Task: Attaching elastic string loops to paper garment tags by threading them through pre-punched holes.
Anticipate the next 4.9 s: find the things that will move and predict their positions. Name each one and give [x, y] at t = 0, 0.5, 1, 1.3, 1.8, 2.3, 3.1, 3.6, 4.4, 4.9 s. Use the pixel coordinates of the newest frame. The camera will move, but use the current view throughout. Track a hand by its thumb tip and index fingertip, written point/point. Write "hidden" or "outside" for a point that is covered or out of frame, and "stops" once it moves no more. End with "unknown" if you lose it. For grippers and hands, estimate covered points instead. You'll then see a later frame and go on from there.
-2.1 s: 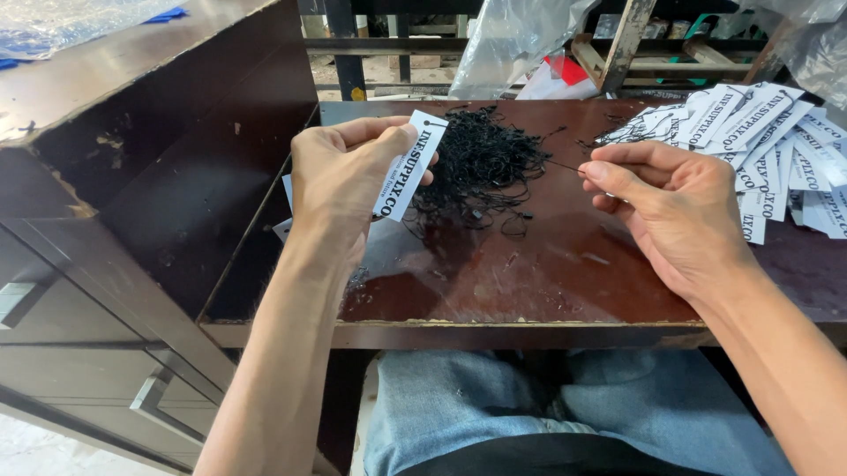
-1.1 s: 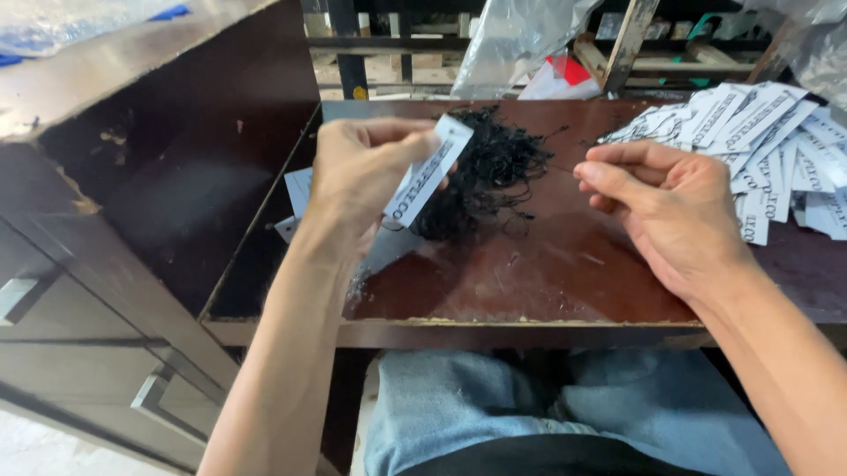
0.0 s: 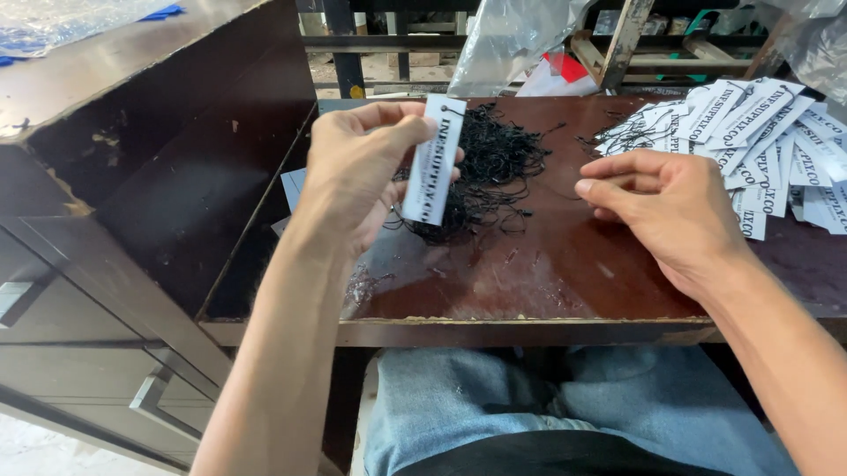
white printed garment tag: [434, 159] [505, 159] [675, 91] [746, 106] [698, 168] stops
white printed garment tag: hidden [312, 194] [312, 194] [312, 194] [312, 194] [312, 194] [312, 194] [313, 181] [315, 159] [324, 154]
black elastic string loop: [454, 122] [514, 119] [691, 62] hidden hidden hidden hidden hidden hidden hidden
black elastic string loop: hidden hidden hidden hidden [509, 196] [515, 194] [518, 194] [537, 166] [553, 170] [553, 183]
left hand: [433, 122]/[432, 123] [495, 126]/[485, 116] [382, 159]/[393, 144] [385, 159]/[397, 154] [386, 165]/[399, 169] [345, 191]/[333, 166] [289, 183]/[296, 159] [383, 204]/[361, 170] [294, 128]/[306, 134] [310, 124]/[303, 105]
right hand: [580, 189]/[581, 176] [515, 211]/[515, 227] [665, 135]/[670, 151] [735, 105]/[737, 136] [563, 194]/[558, 193] [535, 186]/[524, 182] [533, 177]/[535, 187] [554, 161]/[558, 155] [586, 162]/[577, 161] [537, 175]/[535, 176]

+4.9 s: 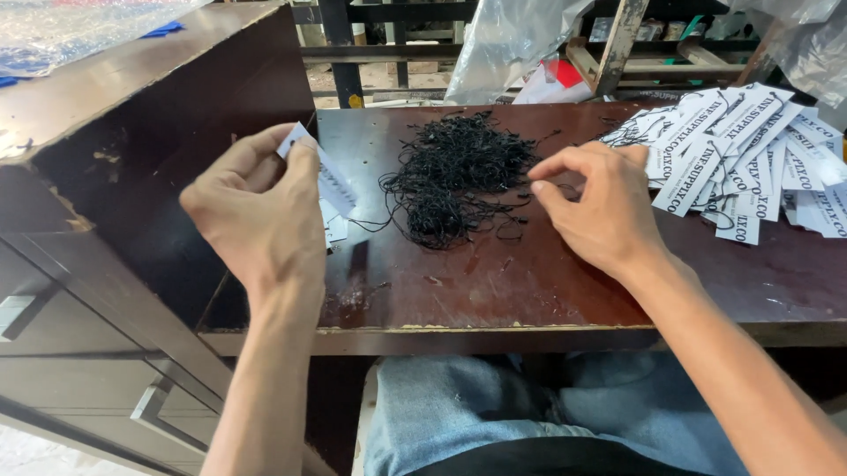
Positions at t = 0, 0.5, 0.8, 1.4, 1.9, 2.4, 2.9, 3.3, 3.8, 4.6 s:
white printed garment tag: [318, 169] [278, 209] [326, 225] [504, 212] [509, 205] [504, 206] [507, 209] [510, 214] stops
black elastic string loop: [369, 222] [349, 224] [373, 201] [509, 171] [532, 155] [519, 146] [530, 143] [535, 148] [534, 145] [507, 144]
left hand: [304, 140]/[297, 121] [263, 170]/[276, 143] [320, 173]/[322, 160] [492, 159]/[492, 156] [496, 155]/[492, 148] [484, 158]/[484, 149] [502, 157]/[497, 149] [505, 161]/[500, 159] [510, 157]/[505, 149] [501, 164]/[505, 162]
right hand: [530, 184]/[529, 185] [352, 234]/[360, 228] [376, 197]/[387, 202] [514, 175]/[506, 162] [536, 152]/[533, 147] [511, 165]/[505, 161] [509, 171]/[494, 164] [512, 178]/[490, 165] [506, 163]/[495, 161] [502, 162]/[497, 145]

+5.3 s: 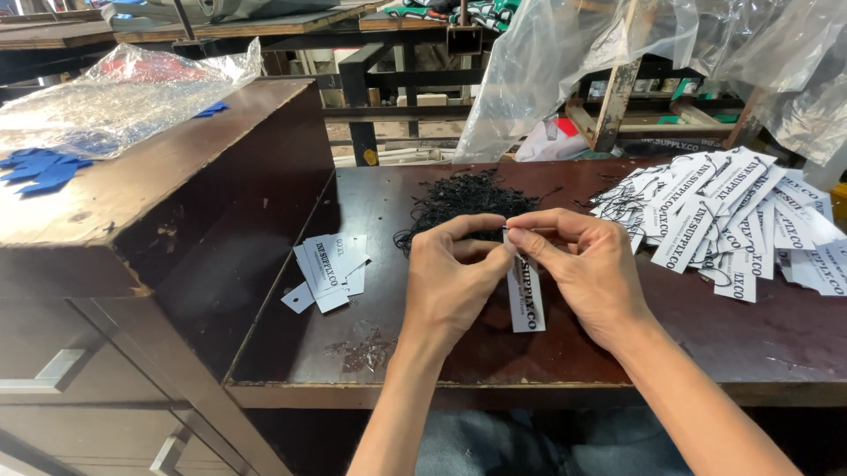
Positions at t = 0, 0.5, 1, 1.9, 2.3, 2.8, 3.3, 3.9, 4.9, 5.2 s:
white printed garment tag: [524, 280] [528, 284] [531, 290] [521, 278] [512, 276] [524, 252] [485, 229] [441, 194] [413, 128] [438, 186]
black elastic string loop: [507, 229] [507, 237] [512, 239] [531, 226] [526, 227] [545, 209] [522, 200] [500, 181] [477, 154] [495, 193]
left hand: [512, 250]/[507, 223] [520, 259]/[510, 229] [530, 271]/[517, 236] [521, 260]/[516, 244] [508, 257]/[510, 247] [512, 258]/[517, 248] [473, 234]/[476, 226] [420, 201]/[429, 189] [398, 122]/[406, 137] [426, 182]/[433, 184]
right hand: [507, 232]/[506, 219] [503, 231]/[502, 220] [498, 229]/[502, 228] [534, 211]/[531, 208] [526, 215]/[524, 212] [550, 205]/[553, 204] [544, 213]/[549, 209] [551, 214]/[554, 208] [530, 230]/[532, 226] [529, 234]/[531, 231]

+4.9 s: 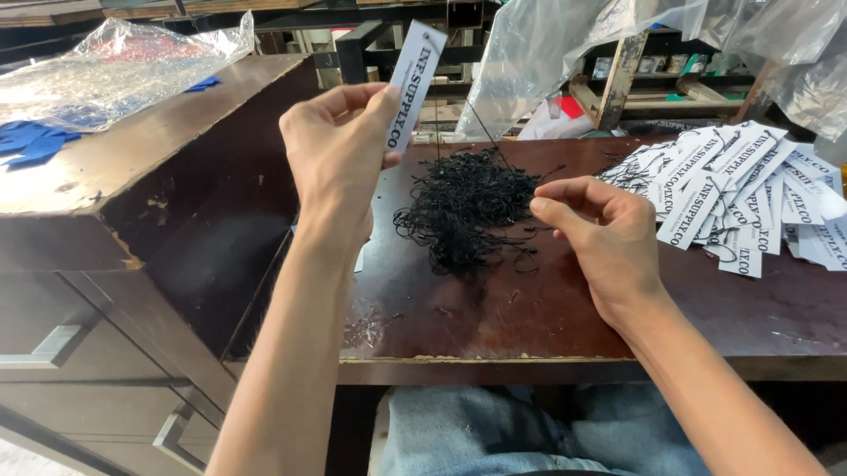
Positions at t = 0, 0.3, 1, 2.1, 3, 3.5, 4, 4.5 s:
white printed garment tag: [412, 87] [439, 151] [432, 147] [532, 137] [734, 148] stops
black elastic string loop: [479, 122] [498, 163] [467, 131] [547, 98] [756, 129] hidden hidden hidden
black elastic string loop: hidden hidden hidden hidden [509, 244] [509, 243] [506, 242] [529, 219]
left hand: [396, 87]/[405, 103] [426, 152]/[433, 154] [417, 149]/[420, 139] [518, 149]/[518, 155] [398, 228]/[406, 242] [394, 232]/[406, 238] [380, 225]/[393, 231] [318, 205]/[341, 220]
right hand: [534, 202]/[536, 198] [532, 206]/[534, 203] [557, 205]/[553, 199] [527, 194]/[520, 199] [668, 166]/[671, 189] [532, 236]/[522, 231] [522, 239]/[520, 246] [542, 202]/[541, 204]

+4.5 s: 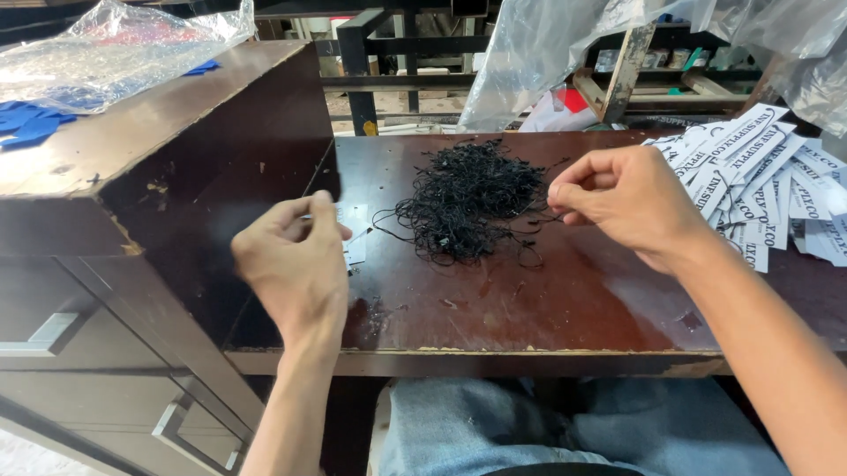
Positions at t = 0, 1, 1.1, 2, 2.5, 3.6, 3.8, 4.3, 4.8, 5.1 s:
white printed garment tag: hidden [315, 231] [313, 235] [331, 219] [337, 210] [335, 204] [337, 187] [487, 183] [518, 208] [520, 214]
black elastic string loop: [536, 212] [537, 210] [537, 209] [539, 211] [541, 210] [558, 195] [558, 193] [527, 209] [535, 204] [537, 205]
left hand: [322, 194]/[345, 210] [314, 262]/[276, 219] [307, 255]/[304, 231] [342, 224]/[328, 212] [328, 217]/[323, 211] [331, 202]/[334, 210] [331, 196]/[339, 191] [494, 187]/[489, 188] [538, 203]/[523, 187] [540, 209]/[528, 191]
right hand: [549, 194]/[547, 197] [554, 214]/[547, 197] [555, 206]/[548, 192] [550, 207]/[549, 190] [553, 201]/[551, 187] [584, 149]/[571, 138] [582, 146]/[578, 125] [529, 203]/[529, 199] [520, 202]/[518, 208] [526, 205]/[517, 208]

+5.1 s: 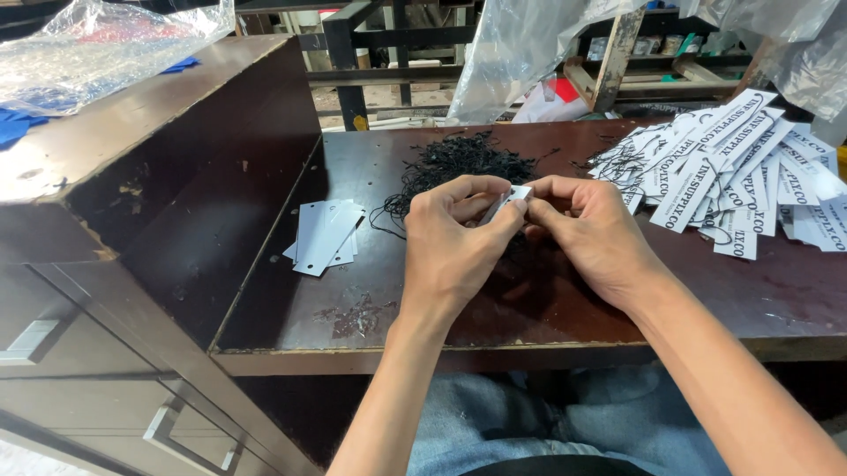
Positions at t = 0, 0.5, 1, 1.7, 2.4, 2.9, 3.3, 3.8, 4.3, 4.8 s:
white printed garment tag: [506, 206] [500, 211] [508, 231] [490, 215] [433, 156] [421, 126] [401, 123] [469, 165] [589, 116] [760, 119]
black elastic string loop: [523, 197] [524, 182] [527, 186] [519, 178] [492, 146] [440, 94] [374, 101] [443, 137] [577, 86] hidden
left hand: [525, 201]/[514, 183] [525, 217]/[510, 185] [520, 218]/[498, 189] [484, 214]/[488, 202] [427, 151]/[429, 141] [416, 129]/[417, 121] [397, 131]/[397, 129] [466, 168]/[457, 169] [372, 188]/[371, 185] [357, 191]/[360, 186]
right hand: [512, 197]/[504, 200] [524, 181]/[509, 194] [522, 184]/[511, 195] [541, 170]/[532, 169] [545, 170]/[535, 170] [544, 181]/[533, 180] [537, 187]/[528, 185] [506, 201]/[500, 201] [608, 163]/[608, 162] [762, 129]/[771, 149]

